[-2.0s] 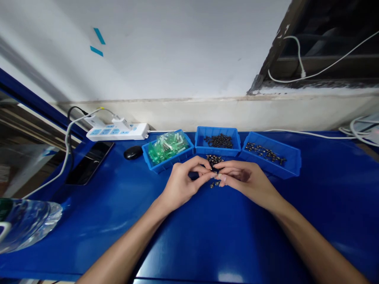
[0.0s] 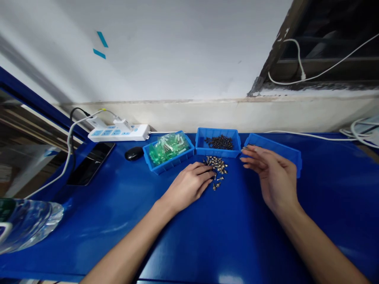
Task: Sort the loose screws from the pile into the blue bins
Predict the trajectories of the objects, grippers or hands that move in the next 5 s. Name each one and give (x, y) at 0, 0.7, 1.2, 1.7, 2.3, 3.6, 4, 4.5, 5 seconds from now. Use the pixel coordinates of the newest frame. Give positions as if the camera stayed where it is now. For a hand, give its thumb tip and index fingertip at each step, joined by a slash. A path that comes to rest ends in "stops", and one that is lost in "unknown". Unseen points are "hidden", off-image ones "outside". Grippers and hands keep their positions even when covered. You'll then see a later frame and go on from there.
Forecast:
small metal screw: hidden (216, 173) (233, 155) hidden hidden hidden hidden hidden hidden
left hand: (213, 180)/(217, 177) (217, 175)/(209, 172) (215, 180)/(220, 178) (209, 179)/(213, 179) (217, 175)/(212, 173) (218, 176)/(212, 173) (217, 178)/(217, 175) (214, 183)/(220, 184) (219, 173)/(209, 170)
right hand: (253, 148)/(249, 149) (217, 176)/(215, 171) (237, 157)/(236, 154) (253, 150)/(251, 143) (216, 180)/(212, 177) (217, 173)/(213, 172) (225, 166)/(220, 167) (254, 148)/(250, 141) (214, 175)/(211, 171)

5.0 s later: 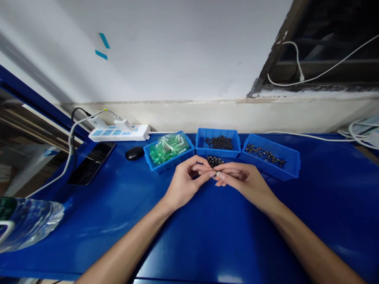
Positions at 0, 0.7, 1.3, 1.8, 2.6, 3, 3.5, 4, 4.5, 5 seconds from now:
pile of loose metal screws: (215, 163) (215, 163) (215, 163) (215, 163) (221, 168) (215, 171) (220, 173) stops
small metal screw: hidden hidden (215, 170) (224, 162) hidden hidden hidden hidden hidden hidden
small metal screw: hidden hidden hidden hidden hidden hidden (199, 176) (202, 179) (204, 181) (216, 171)
left hand: (219, 172)/(209, 170) (215, 184)/(220, 176) (212, 171)/(214, 168) (214, 171)/(216, 163) (219, 170)/(218, 166) (203, 162)/(206, 161) (184, 154)/(190, 152) (207, 171)/(210, 171) (196, 181)/(201, 182) (213, 174)/(208, 168)
right hand: (214, 175)/(211, 171) (260, 147)/(259, 138) (220, 173)/(217, 166) (227, 164)/(227, 160) (225, 169)/(214, 161) (223, 171)/(211, 162) (228, 170)/(222, 165) (228, 168)/(225, 167) (260, 144)/(263, 138) (222, 172)/(217, 167)

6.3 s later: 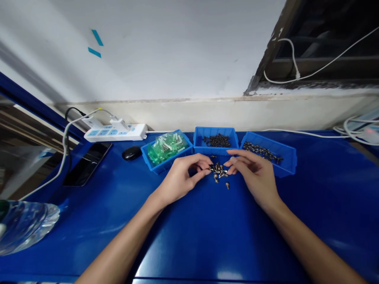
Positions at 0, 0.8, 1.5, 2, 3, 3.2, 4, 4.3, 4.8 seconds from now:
small metal screw: (211, 170) (247, 144) hidden hidden hidden hidden hidden hidden hidden
small metal screw: hidden hidden hidden hidden hidden hidden (219, 170) (225, 165) hidden
left hand: (212, 171)/(213, 167) (205, 174)/(210, 172) (203, 175)/(209, 176) (206, 170)/(210, 169) (203, 176)/(207, 171) (205, 176)/(207, 176) (222, 171)/(210, 169) (215, 167)/(214, 168) (211, 173)/(220, 161)
right hand: (229, 158)/(226, 153) (247, 146)/(251, 142) (241, 150)/(239, 148) (224, 164)/(219, 161) (249, 146)/(249, 138) (241, 151)/(239, 144) (222, 170)/(219, 168) (227, 164)/(226, 161) (256, 143)/(252, 143)

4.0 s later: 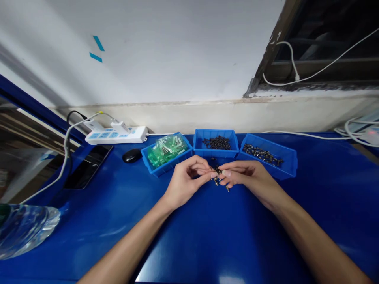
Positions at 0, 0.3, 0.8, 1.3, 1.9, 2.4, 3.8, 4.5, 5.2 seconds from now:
small metal screw: (219, 173) (225, 168) hidden hidden hidden hidden hidden hidden hidden
left hand: (222, 174)/(210, 171) (215, 170)/(214, 170) (211, 175)/(220, 163) (199, 169)/(209, 165) (215, 170)/(209, 159) (210, 173)/(214, 173) (213, 176)/(216, 175) (209, 172)/(214, 166) (217, 176)/(217, 162)
right hand: (221, 173)/(218, 171) (227, 166)/(226, 164) (256, 146)/(251, 145) (227, 167)/(221, 164) (215, 176)/(214, 171) (240, 151)/(238, 150) (232, 161)/(230, 156) (225, 166)/(221, 164) (216, 178)/(214, 176)

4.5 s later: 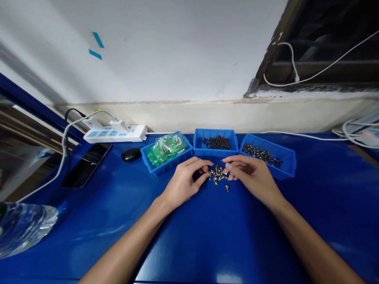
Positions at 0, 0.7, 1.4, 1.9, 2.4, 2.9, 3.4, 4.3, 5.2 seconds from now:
small metal screw: hidden hidden hidden hidden hidden hidden (209, 173) (252, 144) hidden
left hand: (208, 172)/(214, 166) (216, 176)/(216, 162) (207, 175)/(211, 175) (214, 174)/(209, 170) (216, 171)/(215, 172) (206, 175)/(210, 177) (207, 170)/(212, 172) (205, 175)/(210, 174) (215, 170)/(206, 162)
right hand: (224, 166)/(221, 164) (216, 177)/(214, 175) (240, 151)/(238, 148) (217, 172)/(214, 167) (220, 173)/(217, 170) (252, 147)/(252, 139) (231, 158)/(228, 154) (256, 144)/(258, 141) (214, 177)/(209, 173)

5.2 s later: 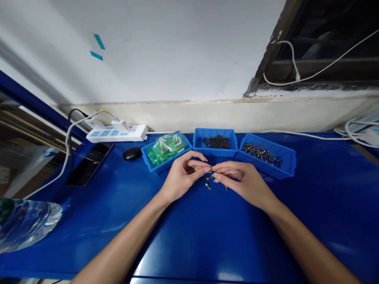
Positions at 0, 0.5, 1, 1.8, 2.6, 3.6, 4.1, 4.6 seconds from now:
small metal screw: (212, 170) (225, 159) hidden hidden hidden hidden hidden hidden
small metal screw: hidden hidden hidden (207, 171) (214, 178) hidden hidden hidden
small metal screw: (208, 186) (208, 186) (208, 186) (208, 186) (208, 186) (204, 180) (214, 170) hidden
left hand: (214, 169)/(205, 161) (215, 191)/(213, 181) (209, 179)/(213, 178) (206, 173)/(209, 173) (218, 174)/(204, 168) (205, 181)/(211, 176) (213, 171)/(210, 162) (220, 186)/(227, 173)
right hand: (213, 176)/(209, 172) (229, 159)/(227, 158) (246, 148)/(245, 143) (225, 160)/(223, 159) (213, 181)/(210, 177) (230, 156)/(226, 155) (214, 172)/(213, 170) (231, 169)/(228, 166)

